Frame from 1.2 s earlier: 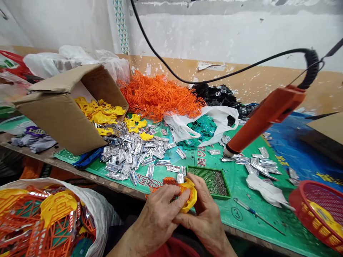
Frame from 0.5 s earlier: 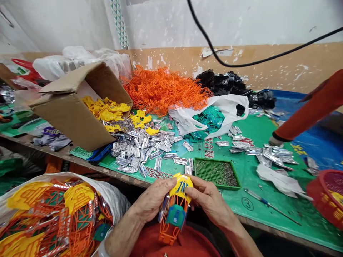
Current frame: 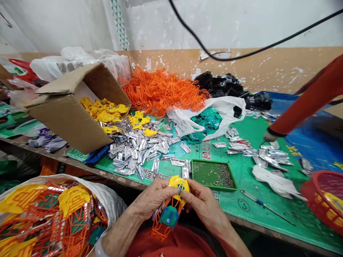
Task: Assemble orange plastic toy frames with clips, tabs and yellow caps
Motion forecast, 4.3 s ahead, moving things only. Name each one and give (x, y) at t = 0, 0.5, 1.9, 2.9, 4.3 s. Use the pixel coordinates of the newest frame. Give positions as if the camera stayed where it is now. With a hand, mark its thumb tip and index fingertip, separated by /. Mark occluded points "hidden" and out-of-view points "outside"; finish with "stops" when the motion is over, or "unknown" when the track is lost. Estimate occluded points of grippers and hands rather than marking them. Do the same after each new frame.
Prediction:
orange toy frame with yellow cap: (169, 208) (177, 202) (178, 215) (178, 217) (178, 206)
orange electric screwdriver: (310, 102) (310, 102) (249, 148) (243, 158) (257, 139)
left hand: (182, 190)/(181, 199) (184, 186)/(182, 192) (187, 186)/(187, 193) (187, 187)/(188, 199) (184, 185)/(187, 189)
right hand: (178, 190)/(176, 191) (294, 144)/(330, 135) (224, 152)/(231, 138) (207, 163)/(218, 142) (222, 145)/(236, 129)

